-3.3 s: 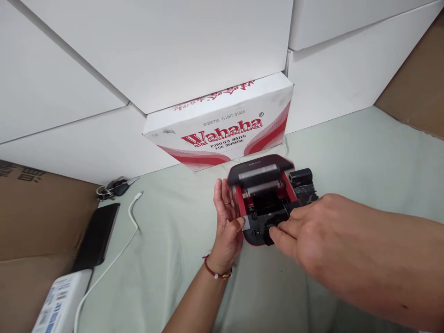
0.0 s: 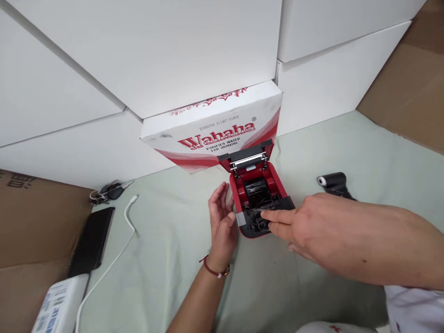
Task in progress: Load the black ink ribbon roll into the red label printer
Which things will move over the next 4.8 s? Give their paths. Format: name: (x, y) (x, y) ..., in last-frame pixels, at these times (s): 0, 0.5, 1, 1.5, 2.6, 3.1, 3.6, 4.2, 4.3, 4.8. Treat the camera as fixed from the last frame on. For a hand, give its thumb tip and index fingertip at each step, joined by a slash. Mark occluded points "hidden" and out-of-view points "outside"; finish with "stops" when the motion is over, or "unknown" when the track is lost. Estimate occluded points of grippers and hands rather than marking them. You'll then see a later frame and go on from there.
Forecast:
black ink ribbon roll: (335, 183) (335, 183) (335, 183) (335, 183) (335, 183) (342, 188) (310, 188) (265, 189) (264, 187) (246, 199)
black ink ribbon roll: (257, 190) (261, 190) (262, 218) (262, 218) (311, 185) (300, 189) stops
left hand: (233, 210)/(222, 187) (216, 172)/(227, 163) (244, 215)/(244, 204) (245, 215)/(216, 176) (245, 214)/(232, 180) stops
right hand: (299, 240)/(292, 254) (312, 251)/(322, 277) unknown

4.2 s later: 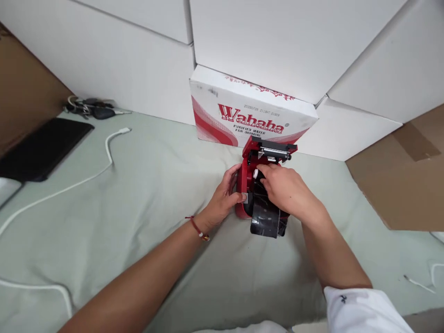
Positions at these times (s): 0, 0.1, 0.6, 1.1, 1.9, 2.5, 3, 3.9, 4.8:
black ink ribbon roll: (266, 185) (265, 183) (256, 183) (262, 186) (268, 208) (264, 189) (270, 184) (311, 229) (317, 227)
black ink ribbon roll: (283, 225) (283, 225) (283, 225) (283, 225) (283, 225) (283, 225) (283, 225) hidden (262, 184)
left hand: (246, 197)/(245, 165) (246, 197)/(245, 165) (247, 197)/(245, 165) (248, 132)/(253, 129) (252, 199)/(252, 175) (250, 195)/(245, 159) stops
right hand: (265, 179)/(257, 170) (263, 176)/(254, 168) (271, 216)/(258, 206) (276, 232)/(266, 218) (279, 233)/(267, 222) (279, 190)/(269, 184) (274, 185)/(268, 176) (303, 220)/(295, 215) (259, 184)/(249, 175)

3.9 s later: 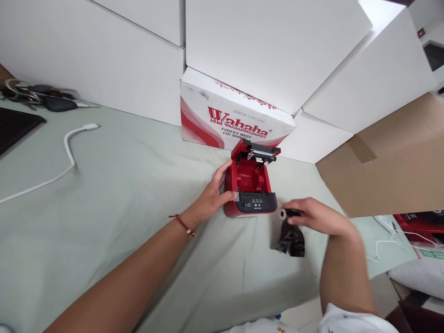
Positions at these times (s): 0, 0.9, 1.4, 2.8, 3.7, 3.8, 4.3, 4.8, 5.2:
black ink ribbon roll: (293, 222) (297, 219) (297, 219) (297, 219) (297, 219) (297, 219) (295, 218) (294, 218) (309, 230)
black ink ribbon roll: hidden (249, 184) (250, 183) (255, 203) (249, 183) (248, 184) (287, 213) (265, 234) (265, 234)
left hand: (238, 193)/(234, 162) (237, 194)/(234, 162) (232, 165)/(231, 149) (241, 195)/(246, 184) (238, 196)/(232, 161) stops
right hand: (286, 215)/(278, 211) (247, 184)/(238, 176) (263, 226)/(254, 210) (263, 229)/(254, 213) (253, 181)/(246, 178) (250, 184)/(244, 180) (290, 211)/(283, 207) (294, 212)/(285, 203) (306, 229)/(291, 223)

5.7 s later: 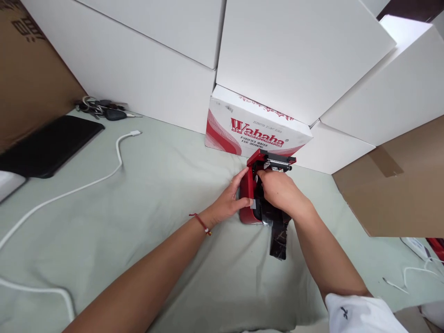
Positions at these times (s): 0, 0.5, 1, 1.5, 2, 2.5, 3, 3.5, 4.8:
red label printer with black lid: (264, 188) (265, 189) (270, 189) (272, 194) (268, 193) (264, 191) stops
black ink ribbon roll: (267, 194) (263, 189) (268, 188) (269, 207) (269, 207) (269, 207) (263, 190) (312, 224) hidden
black ink ribbon roll: (279, 240) (279, 240) (279, 240) (279, 240) (279, 240) (279, 240) (279, 240) (279, 240) (263, 189)
left hand: (252, 201)/(249, 167) (253, 200)/(249, 167) (254, 177)/(248, 154) (249, 172)/(258, 182) (258, 201)/(255, 184) (256, 199)/(242, 161) (251, 200)/(248, 167) stops
right hand: (266, 185)/(257, 182) (276, 215)/(268, 202) (275, 227)/(272, 212) (274, 230)/(274, 212) (275, 228)/(270, 213) (281, 220)/(273, 212) (263, 188)/(260, 186) (312, 218)/(307, 215) (265, 187)/(258, 179)

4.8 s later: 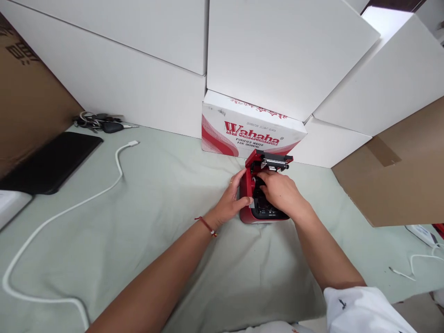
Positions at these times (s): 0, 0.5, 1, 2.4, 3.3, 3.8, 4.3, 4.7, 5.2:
black ink ribbon roll: hidden (308, 221) (308, 221) (308, 221) (308, 221) (309, 220) (309, 230) (279, 191) (263, 193)
black ink ribbon roll: (262, 188) (262, 187) (266, 190) (264, 188) (308, 196) (288, 228) stops
left hand: (251, 199)/(248, 169) (251, 196)/(246, 167) (253, 155)/(259, 164) (255, 200)/(243, 163) (252, 199)/(248, 165) stops
right hand: (265, 186)/(257, 179) (272, 227)/(263, 212) (274, 227)/(264, 212) (273, 228)/(266, 214) (307, 201)/(299, 193) (310, 215)/(301, 206) (311, 228)/(299, 223) (281, 194)/(272, 188) (261, 186)/(255, 182)

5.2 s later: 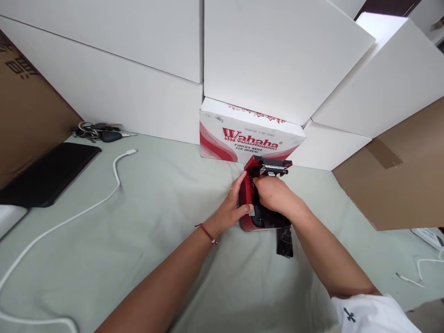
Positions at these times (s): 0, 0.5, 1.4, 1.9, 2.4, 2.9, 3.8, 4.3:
black ink ribbon roll: (264, 199) (264, 194) (269, 213) (269, 213) (269, 213) (263, 199) (328, 248) (328, 248)
black ink ribbon roll: (284, 241) (284, 241) (284, 241) (284, 241) (284, 241) (284, 241) (284, 241) (312, 234)
left hand: (253, 207)/(247, 172) (253, 205)/(246, 172) (250, 205)/(259, 202) (255, 211)/(250, 177) (252, 208)/(242, 172) (250, 209)/(249, 176) (249, 206)/(247, 174) (249, 206)/(246, 174)
right hand: (261, 192)/(254, 188) (280, 226)/(272, 217) (279, 237)/(272, 222) (279, 236)/(272, 221) (281, 230)/(274, 222) (261, 193)/(257, 191) (296, 213)/(290, 207) (308, 236)/(293, 228)

